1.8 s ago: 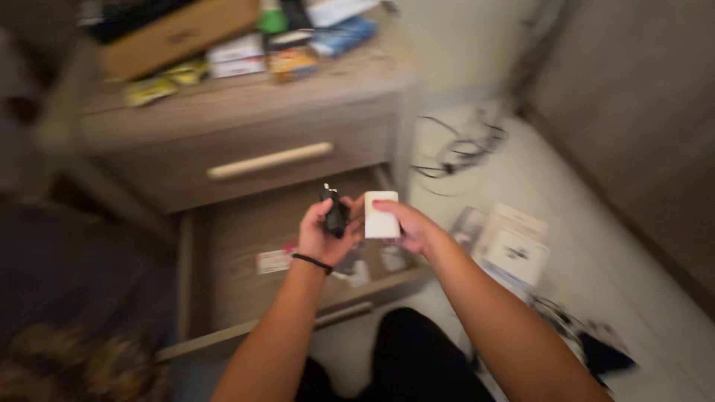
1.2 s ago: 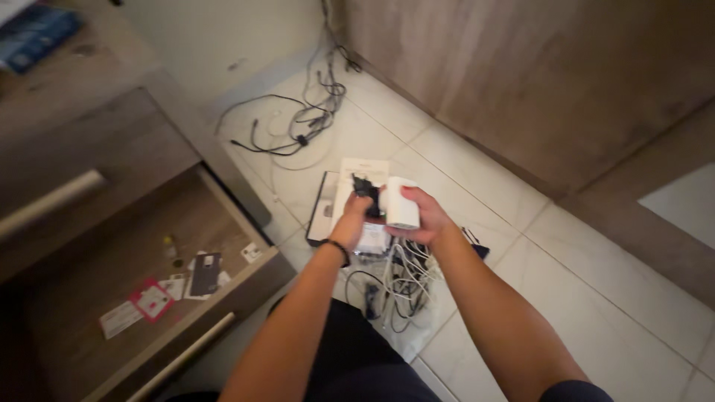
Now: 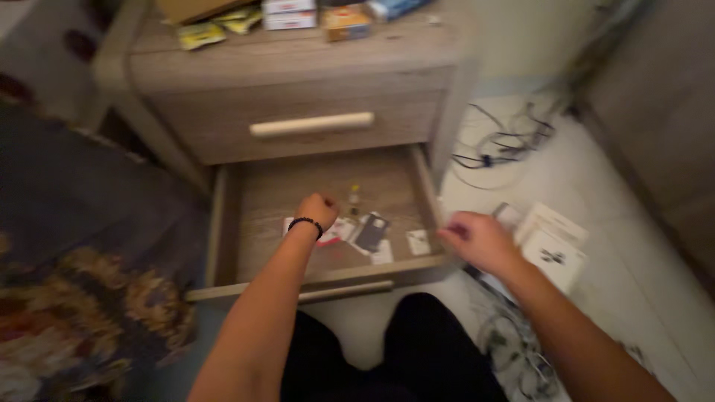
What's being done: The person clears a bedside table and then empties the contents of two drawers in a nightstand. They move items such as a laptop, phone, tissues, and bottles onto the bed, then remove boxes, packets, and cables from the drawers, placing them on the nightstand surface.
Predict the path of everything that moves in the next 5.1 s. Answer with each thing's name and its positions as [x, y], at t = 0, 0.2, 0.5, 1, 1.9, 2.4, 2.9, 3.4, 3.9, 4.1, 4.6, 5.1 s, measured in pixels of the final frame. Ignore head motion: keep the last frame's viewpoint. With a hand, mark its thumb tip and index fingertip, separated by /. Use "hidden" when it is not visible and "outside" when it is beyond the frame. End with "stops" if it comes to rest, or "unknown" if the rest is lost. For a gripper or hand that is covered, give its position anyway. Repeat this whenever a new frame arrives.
pink card: [328, 234] [328, 234] [325, 220] [335, 221] [280, 230] [265, 225] hidden hidden hidden hidden hidden hidden
dark grey card: [371, 232] [374, 235] [370, 232] [370, 237] [312, 219] [275, 204] hidden hidden hidden hidden hidden hidden
white card with red edge: [289, 227] [289, 227] [289, 227] [289, 227] [289, 227] [289, 227] [307, 230] [298, 200] [295, 216] [298, 218] [326, 211] [323, 222]
small white SIM card holder: [345, 230] [345, 230] [345, 230] [345, 230] [345, 230] [345, 230] [345, 230] [345, 230] [342, 222] [340, 223] [324, 197] hidden
left hand: [338, 207]/[335, 203] [320, 222]/[305, 214] [338, 238]/[313, 205] [337, 229]/[332, 203] [309, 210]/[315, 209] [280, 192]/[286, 187] [274, 187]/[274, 193] [290, 187]/[291, 192] [292, 188]/[297, 192] [296, 190]/[300, 195] [326, 184]/[330, 178] [330, 201]/[335, 198]
right hand: [443, 235]/[452, 233] [379, 237]/[388, 215] [369, 250]/[382, 203] [369, 251]/[384, 204] [320, 220]/[309, 204] [304, 211]/[301, 199] [329, 240]/[322, 219] [312, 205]/[311, 197] [355, 235]/[359, 218] [353, 237]/[358, 217] [336, 194]/[340, 193] [382, 244]/[373, 220]

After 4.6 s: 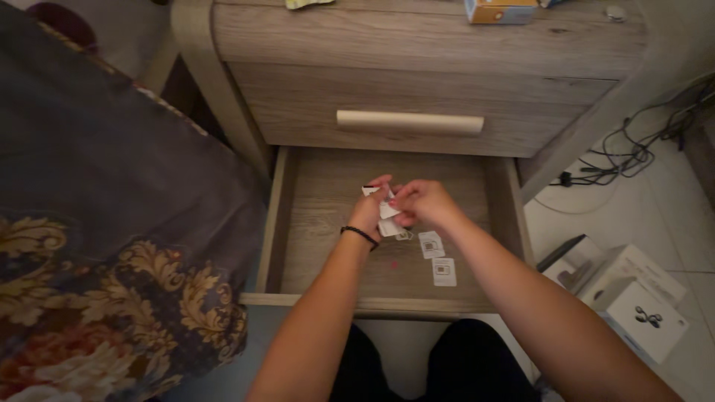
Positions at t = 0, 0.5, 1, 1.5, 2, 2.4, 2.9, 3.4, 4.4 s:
white card with red edge: [387, 221] [379, 231] [380, 232] [390, 233] [386, 230] [389, 224] [408, 243] [414, 240] [385, 237]
small white SIM card holder: [431, 245] [429, 248] [428, 244] [429, 242] [429, 241] [430, 239] [413, 218] [408, 219] hidden
small white SIM card holder: [444, 271] [444, 271] [444, 271] [439, 276] [432, 282] [431, 247] [415, 224] [411, 226] hidden
small white SIM card holder: [487, 266] [487, 266] [487, 266] [487, 266] [487, 266] [487, 266] [487, 266] [487, 266] [387, 220]
left hand: [383, 186]/[388, 179] [382, 204]/[388, 202] [382, 209]/[388, 204] [394, 205]/[398, 202] [384, 200]/[390, 198] [367, 181]/[398, 192] [392, 188]/[426, 206] [397, 180]/[419, 205] [364, 183]/[393, 198]
right hand: [396, 201]/[400, 200] [434, 264]/[427, 235] [426, 254]/[423, 231] [448, 293]/[438, 261] [443, 289]/[422, 264] [432, 244]/[424, 228] [413, 223]/[410, 190] [441, 213]/[442, 205] [387, 236]/[376, 199]

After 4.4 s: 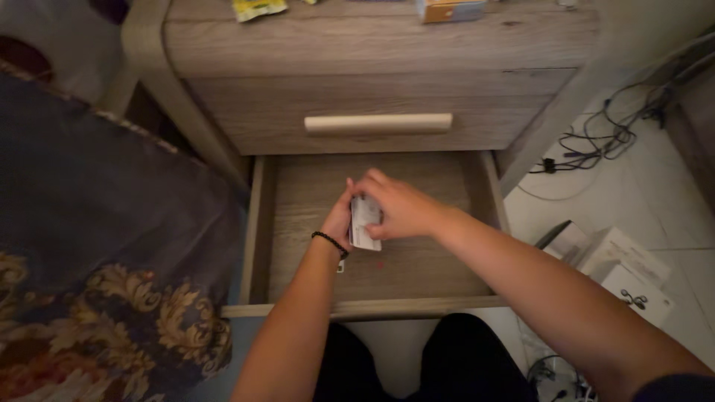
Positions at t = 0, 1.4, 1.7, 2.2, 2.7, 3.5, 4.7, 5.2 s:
white card with red edge: [365, 232] [333, 225] [335, 229] [335, 228] [335, 228] [348, 236] [340, 222] [351, 223]
small white SIM card holder: [341, 266] [297, 220] [314, 219] [322, 211] [322, 215] [335, 226] [309, 214] [323, 216]
small white SIM card holder: [366, 216] [315, 207] [322, 211] [326, 207] hidden hidden hidden hidden
tiny white SIM adapter frames: [391, 233] [391, 233] [393, 235] [388, 244] [390, 249] [399, 233] hidden [381, 206]
left hand: [348, 180]/[378, 194] [309, 179]/[342, 188] [314, 181]/[340, 196] [319, 181]/[342, 197] [319, 182]/[342, 198] [337, 192]/[356, 203] [319, 189]/[328, 193] [329, 188]/[339, 190]
right hand: [371, 232]/[358, 196] [380, 204]/[376, 201] [402, 234]/[398, 229] [397, 243]/[386, 241] [401, 246]/[388, 245] [393, 228]/[384, 229] [390, 266]/[391, 261] [386, 203]/[388, 203]

